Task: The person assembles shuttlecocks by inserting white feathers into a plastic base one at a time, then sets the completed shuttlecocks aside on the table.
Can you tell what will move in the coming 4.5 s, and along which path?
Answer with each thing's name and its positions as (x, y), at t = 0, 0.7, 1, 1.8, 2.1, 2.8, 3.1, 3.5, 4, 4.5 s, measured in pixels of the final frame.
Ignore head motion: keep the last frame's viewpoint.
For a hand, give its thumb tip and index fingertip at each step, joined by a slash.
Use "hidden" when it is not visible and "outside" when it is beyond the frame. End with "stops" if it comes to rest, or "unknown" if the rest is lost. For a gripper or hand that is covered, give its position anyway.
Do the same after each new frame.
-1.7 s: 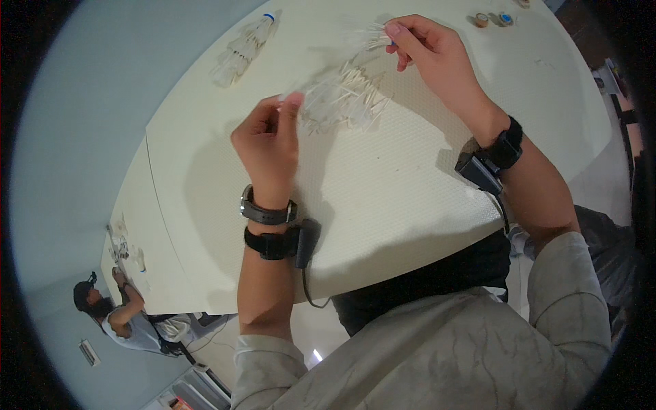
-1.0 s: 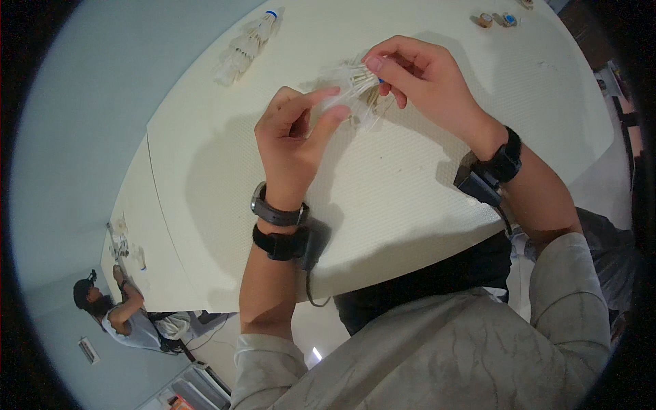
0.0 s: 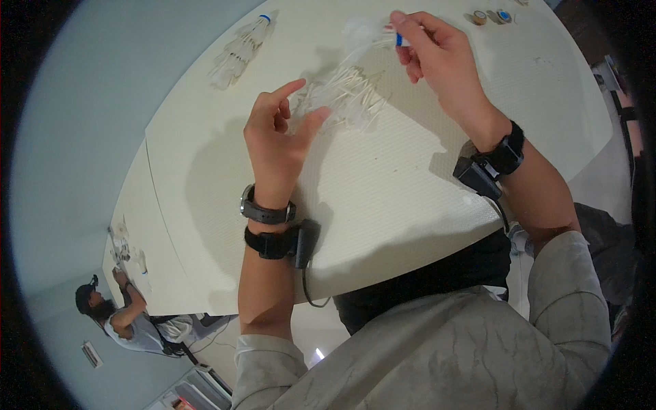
white shuttlecock with blue band: (379, 37) (354, 86) (350, 90) (370, 56) (368, 57) (345, 82) (342, 83) (337, 86) (359, 53) (365, 47)
white feather: hidden hidden hidden hidden hidden hidden hidden hidden (293, 96) (322, 92)
left hand: (322, 108)/(308, 93) (327, 111)/(325, 117) (318, 107)/(317, 116) (317, 97)/(312, 96) (328, 109)/(312, 88) (312, 102)/(320, 113) (309, 103)/(311, 108) (299, 106)/(302, 108) (272, 104)/(275, 107) (310, 101)/(304, 94)
right hand: (391, 25)/(389, 40) (358, 63)/(370, 90) (351, 82)/(356, 82) (374, 34)/(380, 62) (376, 36)/(375, 59) (349, 93)/(353, 81) (351, 93)/(347, 81) (347, 95)/(348, 81) (361, 58)/(354, 53) (377, 29)/(360, 31)

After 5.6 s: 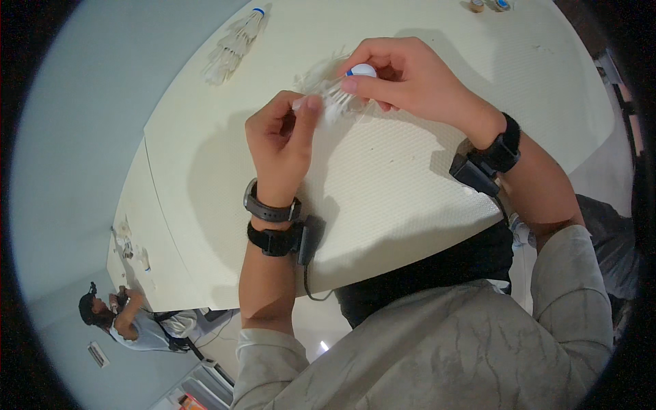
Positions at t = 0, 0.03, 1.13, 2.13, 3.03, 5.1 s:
white shuttlecock with blue band: (341, 86) (341, 85) (353, 59) (373, 58) (398, 15) outside
left hand: (313, 100)/(317, 112) (312, 100)/(316, 112) (313, 97)/(301, 82) (300, 98)/(309, 110) (273, 87)/(281, 82) (277, 81)/(282, 79)
right hand: (347, 88)/(340, 82) (348, 87)/(341, 82) (359, 49)/(351, 53) (364, 80)/(350, 62) (388, 20)/(386, 9) unknown

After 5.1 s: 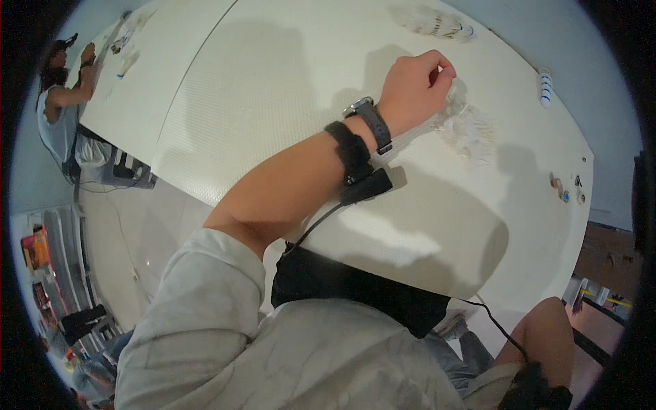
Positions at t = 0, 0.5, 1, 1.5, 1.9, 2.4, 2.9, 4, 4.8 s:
white shuttlecock with blue band: (459, 31) (459, 31) (459, 31) (466, 39) (518, 104) (493, 127) (486, 126) (515, 130) (497, 133)
left hand: (448, 74)/(446, 75) (444, 66)/(444, 70) (450, 67)/(449, 72) (446, 77)/(445, 83) (442, 74)/(445, 70) (466, 103)/(462, 110) (459, 109)/(449, 114) (453, 100)/(457, 93) (475, 118)/(467, 124)

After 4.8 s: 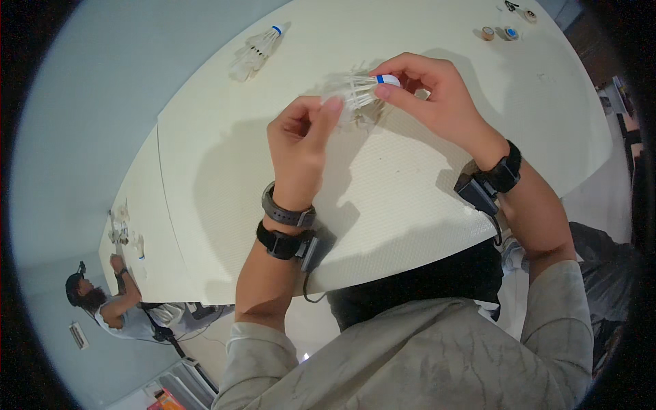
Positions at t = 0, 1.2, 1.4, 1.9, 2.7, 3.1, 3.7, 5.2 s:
white shuttlecock with blue band: (362, 89) (386, 53) (381, 59) (362, 89) (400, 49) (384, 58) (363, 91) (408, 50)
left hand: (334, 101)/(337, 112) (333, 102)/(324, 93) (327, 105)/(318, 87) (335, 102)/(339, 109) (298, 95)/(301, 98) (323, 103)/(316, 98) (341, 108)/(338, 118) (283, 91)/(283, 91)
right hand: (379, 93)/(377, 81) (401, 49)/(391, 50) (398, 53)/(387, 53) (376, 98)/(368, 78) (411, 45)/(402, 47) (398, 57)/(391, 57) (376, 96)/(373, 90) (408, 46)/(409, 54)

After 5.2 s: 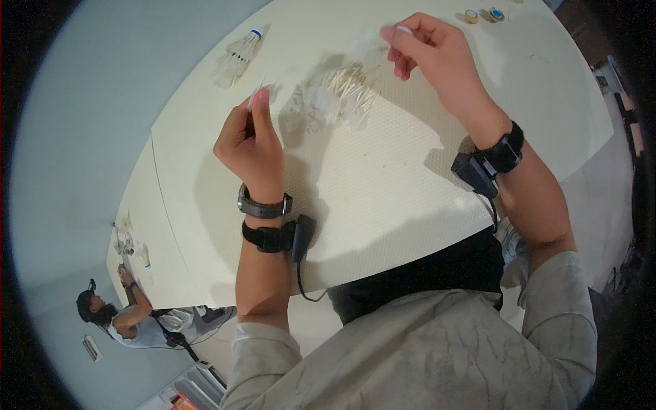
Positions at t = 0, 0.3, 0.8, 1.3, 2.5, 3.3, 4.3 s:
white shuttlecock with blue band: (381, 41) (376, 31) (358, 52) (352, 69) (350, 94) (368, 49) (346, 87)
left hand: (264, 95)/(265, 94) (313, 92)/(307, 87) (318, 99)/(311, 88) (314, 99)/(308, 87) (322, 110)/(324, 113) (318, 98)/(310, 89) (321, 99)/(324, 114)
right hand: (385, 36)/(387, 45) (388, 26)/(389, 37) (369, 50)/(368, 57) (366, 60)/(365, 68) (357, 93)/(352, 88) (378, 42)/(372, 34) (358, 91)/(347, 72)

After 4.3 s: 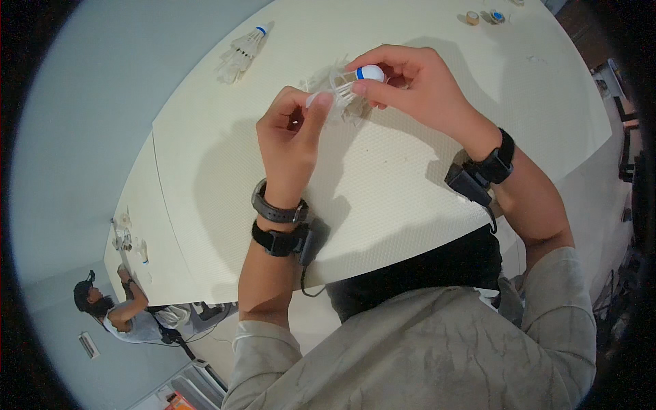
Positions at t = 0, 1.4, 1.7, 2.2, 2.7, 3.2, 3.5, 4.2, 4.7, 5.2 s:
white shuttlecock with blue band: (348, 85) (358, 62) (351, 92) (352, 91) (351, 91) (402, 29) (396, 31) (398, 27) (398, 29) outside
small bunch of white feathers: hidden hidden hidden (331, 103) (332, 103) (306, 86) (328, 78) hidden hidden hidden
left hand: (324, 96)/(326, 111) (316, 90)/(311, 83) (298, 87)/(318, 102) (323, 90)/(337, 112) (320, 93)/(325, 123) (283, 87)/(283, 100) (315, 78)/(306, 89) (341, 87)/(306, 55) (356, 95)/(328, 66) (359, 97)/(329, 68)
right hand: (360, 90)/(350, 71) (373, 49)/(371, 58) (355, 83)/(355, 84) (354, 81)/(354, 86) (352, 78)/(356, 86) (401, 17)/(394, 29) (395, 19)/(389, 30) (401, 16)/(394, 18) (399, 17)/(392, 21) outside/(416, 4)

